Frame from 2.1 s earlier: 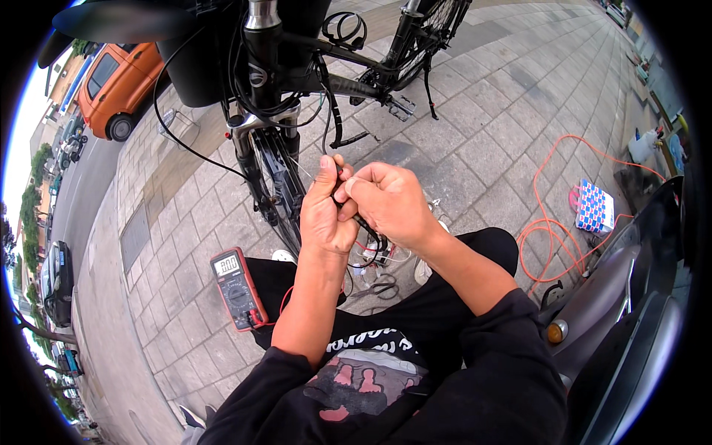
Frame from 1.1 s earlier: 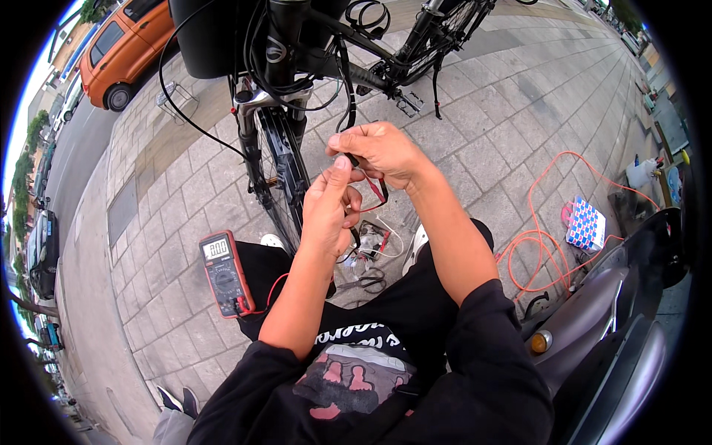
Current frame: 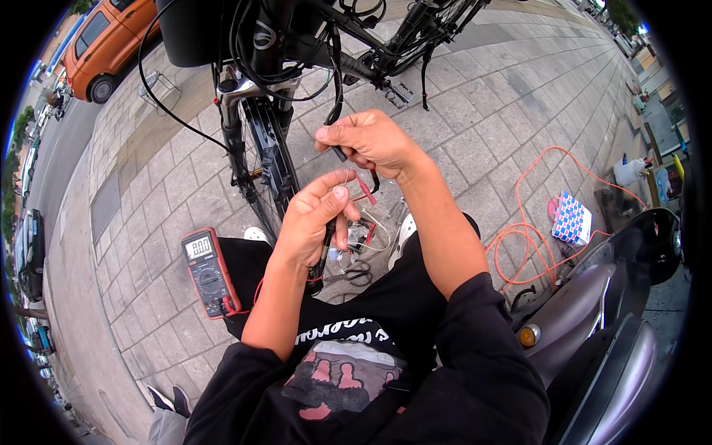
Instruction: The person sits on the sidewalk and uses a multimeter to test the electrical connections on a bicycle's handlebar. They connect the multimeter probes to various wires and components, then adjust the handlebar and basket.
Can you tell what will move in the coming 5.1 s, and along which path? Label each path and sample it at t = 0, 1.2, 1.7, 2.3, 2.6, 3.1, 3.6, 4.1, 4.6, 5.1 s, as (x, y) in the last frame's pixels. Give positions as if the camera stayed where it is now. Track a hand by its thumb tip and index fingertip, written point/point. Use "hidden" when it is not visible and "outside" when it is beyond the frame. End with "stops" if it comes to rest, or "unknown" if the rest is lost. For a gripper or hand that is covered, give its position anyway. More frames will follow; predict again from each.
black test probe: (328, 234) (327, 216) (355, 195) (358, 194) (358, 192) hidden hidden hidden hidden hidden
red test probe: (365, 187) (386, 146) hidden hidden hidden (399, 116) (396, 109) stops
left hand: (343, 186)/(353, 177) (332, 180)/(340, 174) (362, 164)/(365, 161) (365, 162)/(365, 158) (365, 162)/(365, 157) (370, 156)/(373, 151) stops
right hand: (321, 134)/(326, 147) (367, 94)/(349, 98) (356, 79)/(349, 72) (343, 78)/(336, 74) (343, 77)/(337, 71) (359, 68)/(354, 63) (363, 60)/(357, 56) stops

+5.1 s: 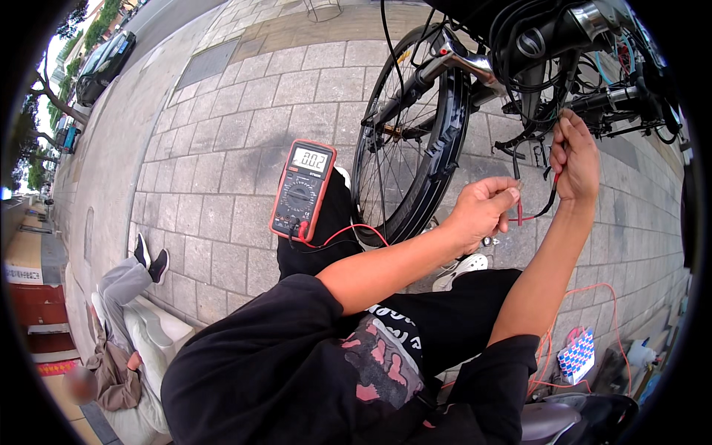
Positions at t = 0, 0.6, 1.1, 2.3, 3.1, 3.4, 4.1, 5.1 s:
red test probe: (556, 176) (556, 176) (554, 175) hidden (556, 174) (553, 171) (548, 165) (538, 173)
left hand: (517, 192)/(518, 189) (514, 185)/(513, 181) (514, 190)/(515, 186) (515, 192)/(516, 189) (516, 193)/(516, 188) (515, 193)/(516, 188) (505, 190)/(505, 186) (490, 190)/(490, 187)

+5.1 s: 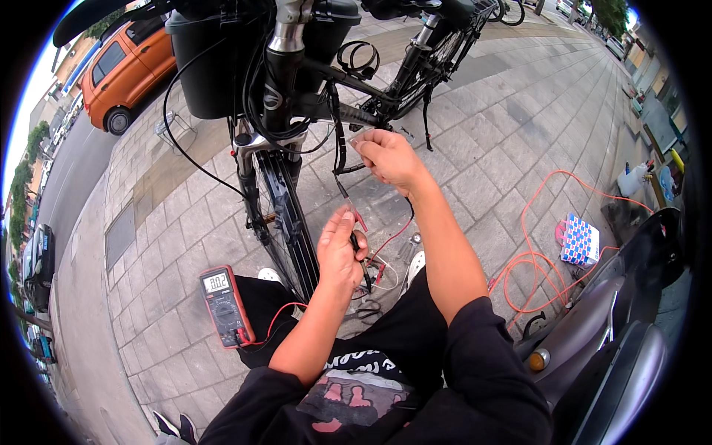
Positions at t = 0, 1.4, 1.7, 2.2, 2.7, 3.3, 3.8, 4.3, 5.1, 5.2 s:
black test probe: (355, 241) (352, 307) (338, 296) (345, 252) (346, 252) hidden hidden (352, 257) (351, 266) (351, 272)
red test probe: (378, 169) hidden hidden hidden hidden hidden hidden hidden hidden (373, 189)
left hand: (349, 215)/(350, 211) (348, 280)/(355, 276) (323, 252)/(331, 248) (325, 184)/(335, 188) (311, 191)/(329, 191) (300, 184)/(321, 182) (290, 180)/(311, 179) (316, 190)/(332, 187) (329, 216)/(346, 214) (323, 226)/(341, 223)
right hand: (359, 146)/(354, 149) (328, 174)/(336, 167) (331, 186)/(339, 191) (340, 206)/(349, 204) (343, 208)/(341, 201) (338, 202)/(338, 195) (340, 205)/(338, 197) (361, 194)/(359, 182) (370, 185)/(369, 181) (368, 184)/(367, 178)

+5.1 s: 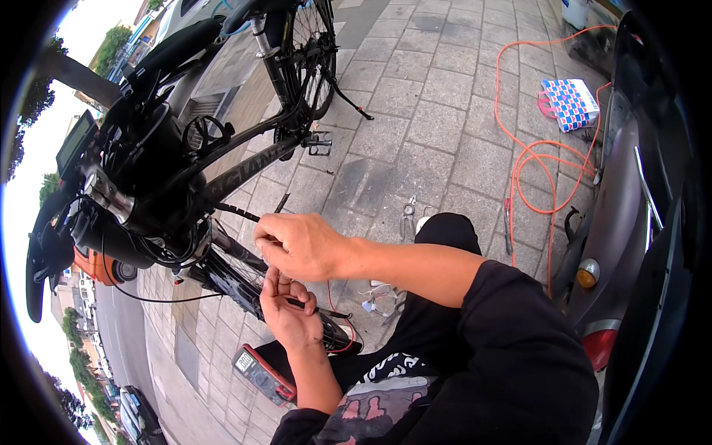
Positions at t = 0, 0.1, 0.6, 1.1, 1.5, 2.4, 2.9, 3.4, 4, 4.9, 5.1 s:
red digital multimeter: (264, 375) (264, 375) (264, 375) (264, 375) (264, 375) (271, 385) (274, 385) (245, 387) (308, 239) (357, 213) (372, 256)
black test probe: (311, 308) (316, 313) (339, 308) (342, 344) (325, 348) (293, 354) (289, 358) (327, 340) (397, 298) (435, 223) (373, 221)
red test probe: hidden (275, 241) (325, 246) hidden hidden hidden hidden hidden hidden hidden hidden
left hand: (265, 280)/(279, 269) (266, 291)/(279, 279) (277, 308)/(293, 285) (290, 341)/(307, 320) (298, 368)/(298, 342) (276, 397)/(273, 387) (263, 395)/(267, 385) (229, 412)/(229, 383) (284, 352)/(279, 337) (347, 376)/(346, 364) (308, 388)/(303, 379)
right hand: (265, 243)/(266, 237) (264, 243)/(264, 235) (300, 270)/(300, 265) (340, 267)/(350, 260) (337, 372)/(339, 365) (277, 386)/(276, 375) (277, 390)/(278, 375) (269, 406)/(264, 384) (320, 247)/(306, 269) (355, 222)/(366, 224) (360, 254)/(373, 250)

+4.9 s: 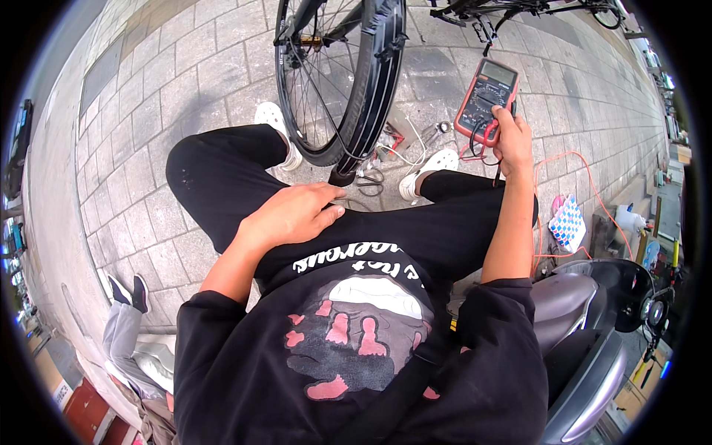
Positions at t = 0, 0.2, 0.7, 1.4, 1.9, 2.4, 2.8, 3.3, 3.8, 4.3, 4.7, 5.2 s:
red digital multimeter: (486, 101) (428, 129) (382, 134) (398, 125) stops
black test probe: (498, 169) (448, 109) (387, 113) (425, 95) stops
black bicycle with basket: (373, 39) (373, 39) (373, 39) (373, 39) (373, 39) outside outside outside outside outside outside outside
left hand: (337, 210)/(338, 193) (286, 190)/(287, 175) (267, 171)/(265, 162) (301, 154)/(296, 137) (308, 175)/(294, 141) (345, 170)/(336, 165) (372, 152)/(359, 150) (378, 139)/(365, 138) (364, 140)/(348, 138) outside outside outside
right hand: (494, 108)/(489, 117) (436, 118)/(442, 127) (391, 124)/(393, 127) (366, 166)/(372, 162) (349, 166)/(354, 159) (355, 165)/(358, 160) (371, 141)/(384, 138) (372, 118)/(393, 108) (363, 118)/(385, 110) (368, 122)/(390, 108) stops

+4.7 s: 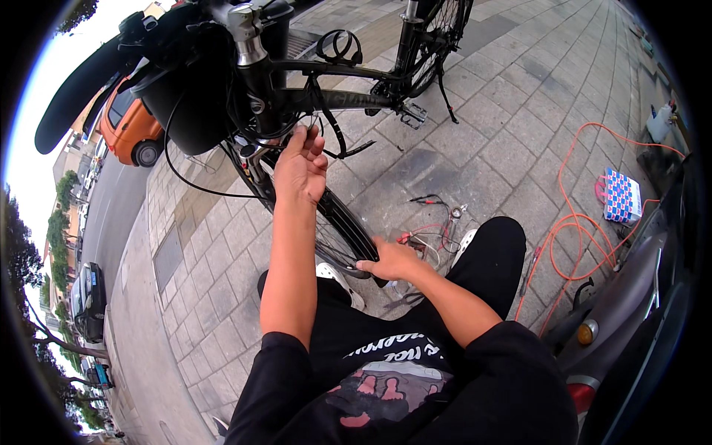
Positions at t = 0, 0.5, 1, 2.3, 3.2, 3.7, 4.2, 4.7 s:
left hand: (300, 127)/(303, 129) (308, 131)/(305, 118) (308, 128)/(306, 117) (310, 126)/(314, 130) (307, 125)/(310, 133) (304, 127)/(303, 140) (306, 149)/(314, 153) (56, 152)/(46, 134)
right hand: (361, 265)/(378, 242) (360, 266)/(377, 242) (360, 268)/(377, 242) (369, 266)/(385, 248) (334, 171)/(333, 157) (362, 167)/(366, 161) (360, 142)/(370, 141) (360, 239)/(373, 214)

